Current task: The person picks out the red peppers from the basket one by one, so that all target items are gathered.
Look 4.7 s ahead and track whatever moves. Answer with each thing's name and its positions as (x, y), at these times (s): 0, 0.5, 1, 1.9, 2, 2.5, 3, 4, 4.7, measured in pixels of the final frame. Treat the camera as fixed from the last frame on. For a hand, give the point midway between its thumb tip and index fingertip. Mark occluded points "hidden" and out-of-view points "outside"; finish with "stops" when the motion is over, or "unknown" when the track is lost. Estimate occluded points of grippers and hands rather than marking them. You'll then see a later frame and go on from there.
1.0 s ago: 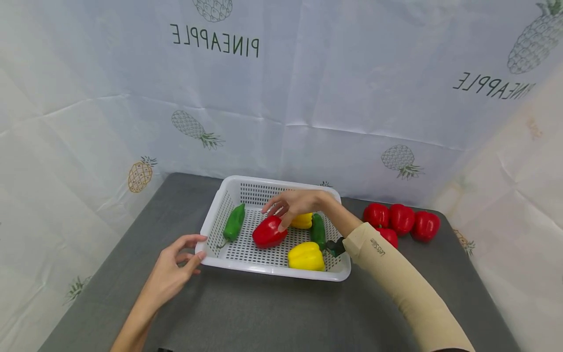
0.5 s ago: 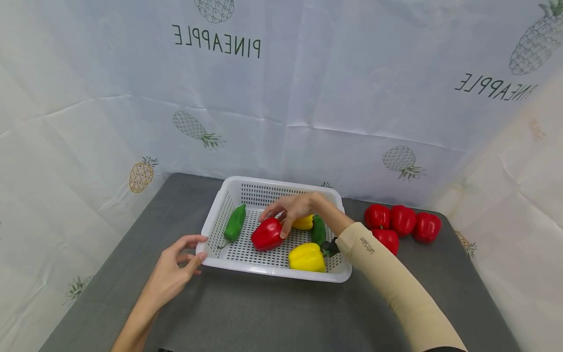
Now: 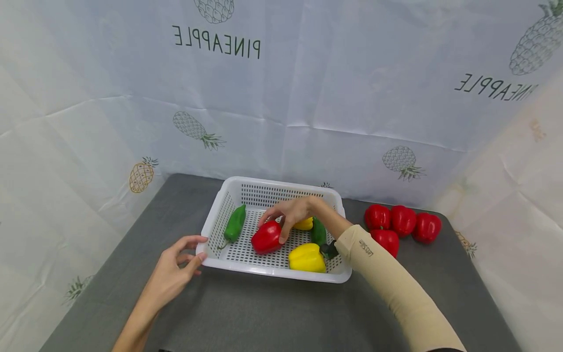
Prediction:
red bell pepper: (267, 238) (267, 229) (275, 214) (304, 200) (311, 199) (337, 201) (364, 209) (393, 220) (407, 228)
right hand: (268, 238) (268, 227) (279, 211) (312, 196) (318, 196) (346, 200) (376, 205) (409, 215) (413, 227)

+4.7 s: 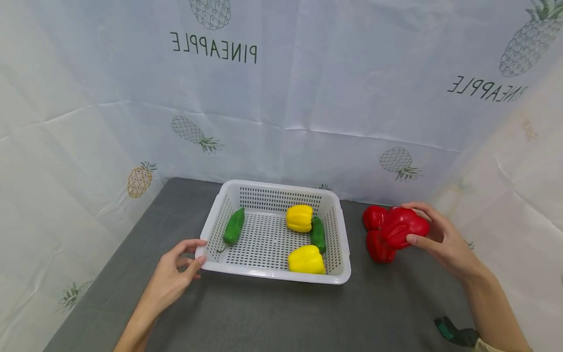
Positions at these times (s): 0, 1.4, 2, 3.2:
red bell pepper: (404, 228) (418, 242) (414, 249) hidden
right hand: (409, 226) (424, 238) (418, 244) unknown

